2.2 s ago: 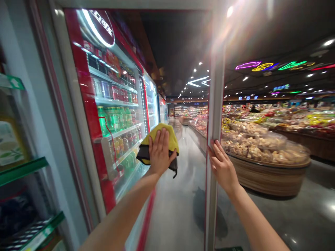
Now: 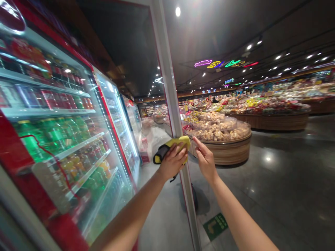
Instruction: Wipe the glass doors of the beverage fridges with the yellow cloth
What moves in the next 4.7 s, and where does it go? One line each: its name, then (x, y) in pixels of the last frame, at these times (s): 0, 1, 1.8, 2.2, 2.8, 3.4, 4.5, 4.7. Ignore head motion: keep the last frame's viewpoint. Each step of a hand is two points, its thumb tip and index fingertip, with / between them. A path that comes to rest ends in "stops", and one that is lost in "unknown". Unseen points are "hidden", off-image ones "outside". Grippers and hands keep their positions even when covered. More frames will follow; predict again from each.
yellow and dark grey cloth: (172, 151) (178, 171) (163, 134) (164, 168) (160, 175) (154, 177) (129, 193) (98, 193)
left hand: (184, 163)/(188, 154) (188, 181)/(192, 174) (180, 139)/(179, 124) (179, 168)/(177, 155) (176, 171)/(174, 158) (168, 176)/(165, 162) (146, 192)/(141, 178) (120, 188)/(107, 176)
right hand: (196, 149)/(193, 137) (203, 163)/(199, 152) (190, 165)/(187, 152) (191, 163)/(187, 149) (184, 170)/(177, 156) (184, 172)/(176, 156) (161, 186)/(151, 171) (158, 187)/(146, 172)

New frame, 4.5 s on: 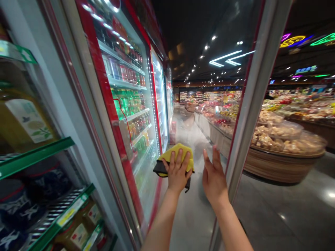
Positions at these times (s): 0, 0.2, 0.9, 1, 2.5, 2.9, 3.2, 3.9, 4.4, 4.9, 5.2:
yellow and dark grey cloth: (175, 161) (156, 152) (148, 172) (148, 167) (118, 180) (113, 163) (124, 191) (138, 170) (143, 165) (151, 163) (174, 169)
left hand: (188, 166)/(187, 153) (170, 155)/(163, 141) (157, 168)/(147, 156) (159, 166)/(152, 154) (130, 181)/(126, 169) (127, 165)/(120, 153) (136, 184)/(128, 175) (150, 170)/(145, 159) (156, 167)/(154, 156) (166, 165)/(163, 155) (184, 172)/(190, 165)
right hand: (208, 167)/(205, 150) (204, 166)/(199, 149) (191, 166)/(190, 149) (191, 166)/(190, 149) (188, 165)/(190, 148) (187, 165)/(190, 148) (188, 165)/(190, 148) (192, 162)/(190, 146) (196, 159)/(191, 144) (198, 160)/(191, 144) (210, 164)/(200, 151)

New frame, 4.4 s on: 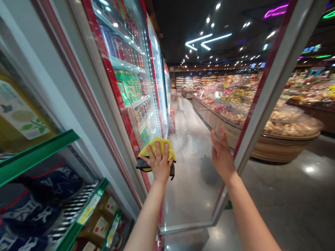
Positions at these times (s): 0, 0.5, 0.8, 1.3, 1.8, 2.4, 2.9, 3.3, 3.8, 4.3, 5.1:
yellow and dark grey cloth: (157, 155) (167, 153) (189, 157) (203, 159) (211, 155) (221, 161) (221, 163) (219, 164) (205, 164) (184, 171) (165, 174)
left hand: (170, 157)/(168, 145) (181, 154)/(179, 144) (200, 160)/(207, 153) (211, 162)/(221, 155) (222, 159)/(228, 149) (230, 166)/(239, 157) (229, 168)/(239, 159) (226, 170)/(237, 162) (215, 168)/(220, 159) (194, 173)/(194, 163) (175, 181)/(177, 171)
right hand: (217, 147)/(212, 131) (218, 148)/(213, 130) (229, 151)/(221, 138) (239, 158)/(228, 144) (247, 168)/(240, 158) (255, 175)/(254, 162) (256, 177)/(249, 160) (256, 177)/(248, 161) (251, 177)/(241, 160) (224, 177)/(215, 161) (210, 185)/(201, 169)

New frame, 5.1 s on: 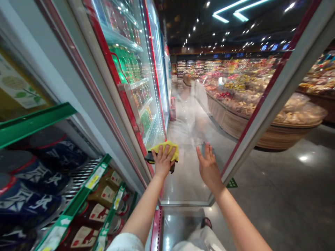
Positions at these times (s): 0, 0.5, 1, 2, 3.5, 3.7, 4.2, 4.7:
yellow and dark grey cloth: (163, 153) (154, 161) (153, 156) (150, 154) (188, 149) (199, 155) (210, 156) (213, 154)
left hand: (173, 160)/(174, 151) (162, 160)/(155, 151) (161, 156)/(157, 146) (158, 162)/(160, 150) (192, 152)/(199, 144) (201, 157)/(211, 152) (211, 158)/(224, 154) (219, 157)/(226, 154)
right hand: (205, 162)/(197, 147) (206, 161)/(197, 147) (201, 157)/(196, 144) (200, 156)/(196, 142) (223, 160)/(214, 151) (224, 160)/(215, 152) (234, 163)/(225, 160) (244, 165)/(234, 158)

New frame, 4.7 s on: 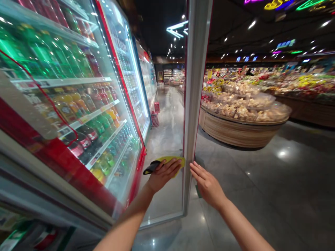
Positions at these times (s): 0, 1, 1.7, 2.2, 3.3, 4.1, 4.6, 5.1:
yellow and dark grey cloth: (164, 165) (180, 170) (167, 165) (146, 171) (120, 194) (89, 183) (73, 188) (54, 192)
left hand: (172, 170)/(181, 165) (189, 175)/(196, 171) (179, 168)/(185, 162) (167, 169)/(167, 164) (138, 188)/(133, 182) (106, 176)/(91, 169) (90, 179)/(70, 173) (76, 182)/(58, 176)
right hand: (199, 178)/(187, 170) (204, 170)/(196, 166) (199, 191)/(191, 186) (185, 176)/(177, 169) (168, 179)/(163, 171) (145, 180)/(138, 174) (146, 181)/(137, 179) (116, 192)/(105, 186)

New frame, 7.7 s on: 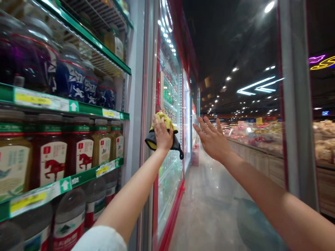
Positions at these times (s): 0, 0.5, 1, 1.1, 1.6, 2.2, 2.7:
yellow and dark grey cloth: (162, 131) (177, 130) (196, 123) (206, 121) (224, 122) (245, 129) (254, 141)
left hand: (172, 129)/(166, 117) (189, 128)/(185, 115) (211, 123)/(208, 108) (223, 125)/(222, 108) (244, 127)/(246, 107) (265, 139)/(281, 119) (272, 152)/(293, 134)
right hand: (201, 136)/(192, 125) (231, 142)/(224, 129) (249, 147)/(239, 137) (250, 148)/(241, 139) (272, 150)/(259, 143) (302, 167)/(284, 162) (317, 169)/(292, 164)

